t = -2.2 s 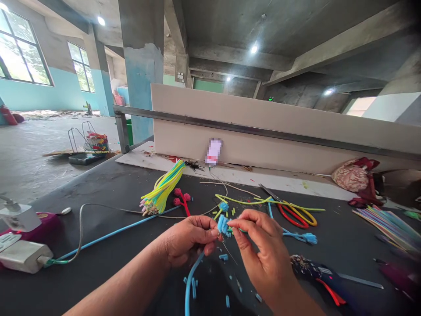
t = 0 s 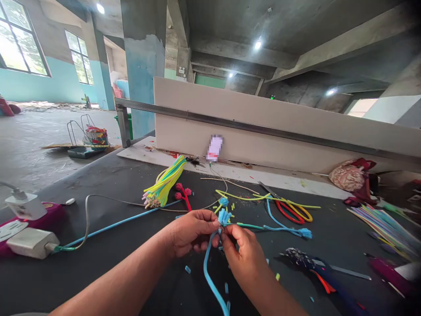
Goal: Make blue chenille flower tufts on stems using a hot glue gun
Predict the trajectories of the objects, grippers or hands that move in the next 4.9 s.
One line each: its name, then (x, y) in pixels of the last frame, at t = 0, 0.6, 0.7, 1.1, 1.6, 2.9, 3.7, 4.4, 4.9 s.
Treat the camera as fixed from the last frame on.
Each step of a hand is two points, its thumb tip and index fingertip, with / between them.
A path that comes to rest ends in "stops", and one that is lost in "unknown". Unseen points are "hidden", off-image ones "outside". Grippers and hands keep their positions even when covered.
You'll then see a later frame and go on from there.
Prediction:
blue chenille flower tuft on stem: (223, 219) (223, 219) (224, 220) (223, 221) (228, 227) (228, 223) (230, 226) (228, 224) (217, 221)
left hand: (223, 224)/(218, 229) (224, 224)/(218, 228) (224, 226)/(219, 230) (225, 227)/(219, 231) (227, 233)/(221, 237) (226, 230)/(222, 235) (227, 230)/(224, 237) (225, 225)/(224, 235) (214, 222)/(216, 236)
right hand: (222, 233)/(218, 242) (224, 232)/(217, 233) (222, 231)/(216, 242) (233, 236)/(234, 243) (242, 231)/(241, 239) (228, 225)/(225, 217) (239, 223)/(228, 217) (239, 234)/(231, 212) (231, 281)/(219, 271)

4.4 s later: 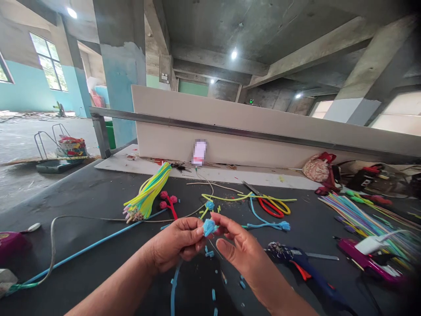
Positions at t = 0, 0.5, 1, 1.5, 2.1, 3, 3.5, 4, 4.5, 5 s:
blue chenille flower tuft on stem: (209, 228) (198, 226) (202, 216) (198, 211) (206, 219) (211, 227) (209, 223) (214, 231) stops
short blue chenille piece: hidden hidden hidden hidden (230, 258) (220, 228) (221, 236) (219, 228) hidden hidden
left hand: (206, 229)/(206, 240) (194, 228)/(196, 243) (203, 222)/(195, 228) (197, 220)/(190, 223) (202, 224)/(197, 231) (207, 231)/(201, 234) (206, 231)/(199, 232) (202, 241)/(205, 248) (205, 242)/(204, 251) (207, 242)/(212, 239)
right hand: (219, 237)/(213, 216) (217, 285)/(206, 277) (214, 289)/(218, 298) (231, 264)/(222, 267) (237, 256)/(235, 267) (231, 230)/(223, 240) (233, 229)/(231, 240) (233, 224)/(227, 235) (231, 229)/(220, 238) (236, 237)/(224, 237)

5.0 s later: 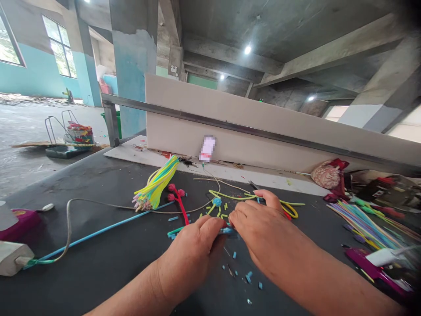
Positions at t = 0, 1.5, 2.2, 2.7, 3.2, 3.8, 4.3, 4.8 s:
blue chenille flower tuft on stem: (226, 231) (230, 232) (223, 218) (216, 207) (218, 211) (215, 212) (215, 209) (217, 213)
left hand: (220, 238)/(226, 236) (218, 244)/(230, 236) (223, 223)/(216, 225) (215, 216)/(210, 222) (215, 218)/(211, 224) (223, 219)/(217, 218) (219, 211)/(217, 220) (222, 221)/(220, 222)
right hand: (251, 236)/(238, 235) (244, 229)/(242, 243) (236, 207)/(223, 204) (225, 206)/(219, 195) (224, 208)/(223, 209) (220, 208)/(221, 201) (230, 204)/(218, 199) (223, 211)/(219, 204)

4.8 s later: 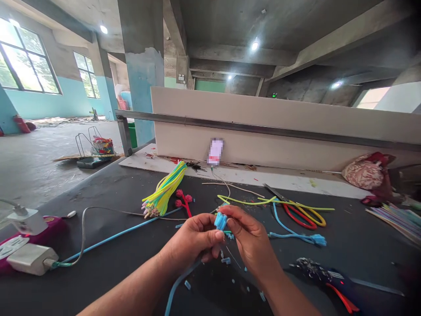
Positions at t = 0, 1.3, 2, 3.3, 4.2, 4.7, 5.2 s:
blue chenille flower tuft on stem: (220, 222) (222, 225) (219, 223) (220, 220) (210, 211) (220, 221) (199, 203)
left hand: (225, 231)/(225, 231) (220, 222)/(223, 246) (219, 230)/(218, 236) (215, 228)/(216, 227) (209, 212)/(205, 213) (216, 220)/(218, 222) (196, 201)/(202, 202)
right hand: (227, 220)/(222, 212) (224, 230)/(218, 218) (220, 223)/(221, 222) (224, 224)/(221, 219) (235, 212)/(241, 231) (224, 232)/(221, 210) (325, 222)/(322, 226)

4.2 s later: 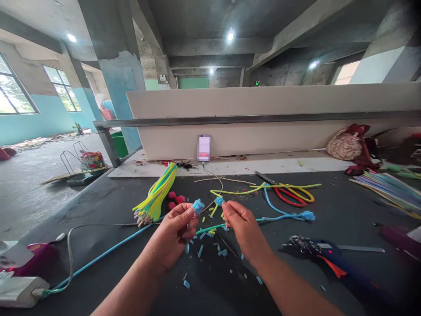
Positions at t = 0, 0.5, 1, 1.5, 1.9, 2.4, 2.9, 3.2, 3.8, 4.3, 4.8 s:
blue chenille flower tuft on stem: (197, 208) (206, 217) (184, 202) (178, 198) (183, 200) (190, 205) (210, 218) (215, 222) (220, 222) (214, 216) (215, 218)
dark blue hot glue gun: (322, 250) (322, 250) (322, 250) (330, 259) (329, 258) (313, 211) (226, 203) (231, 202) stops
left hand: (195, 210)/(193, 211) (202, 216)/(205, 218) (180, 201)/(187, 201) (177, 202)/(181, 199) (181, 207)/(184, 201) (190, 209)/(190, 217) (207, 221)/(200, 227) (201, 219)/(199, 216) (215, 237)/(216, 244) (212, 234)/(201, 234) (215, 229)/(209, 232)
right hand: (222, 204)/(230, 222) (210, 226)/(207, 205) (301, 200)/(299, 204) (349, 277)/(344, 265) (339, 282)/(341, 268) (298, 224)/(298, 226) (210, 220)/(216, 210) (218, 222)/(220, 210) (225, 221)/(224, 208) stops

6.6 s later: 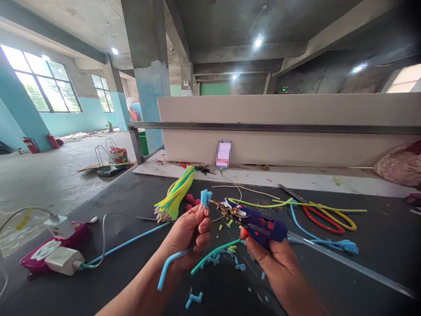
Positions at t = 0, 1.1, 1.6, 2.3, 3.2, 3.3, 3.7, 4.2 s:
dark blue hot glue gun: (258, 226) (259, 227) (270, 224) (257, 229) (266, 231) (265, 231) (264, 227) (261, 227)
left hand: (207, 207)/(206, 213) (204, 204)/(203, 212) (201, 210)/(200, 217) (203, 215)/(204, 220) (208, 212)/(205, 218) (208, 211)/(206, 219) (205, 210)/(202, 216) (209, 219)/(203, 222)
right hand: (248, 237)/(241, 228) (247, 237)/(240, 227) (255, 235)/(248, 234) (246, 240)/(239, 233) (252, 242)/(244, 235) (252, 241)/(244, 232) (254, 239)/(243, 236) (253, 239)/(242, 237)

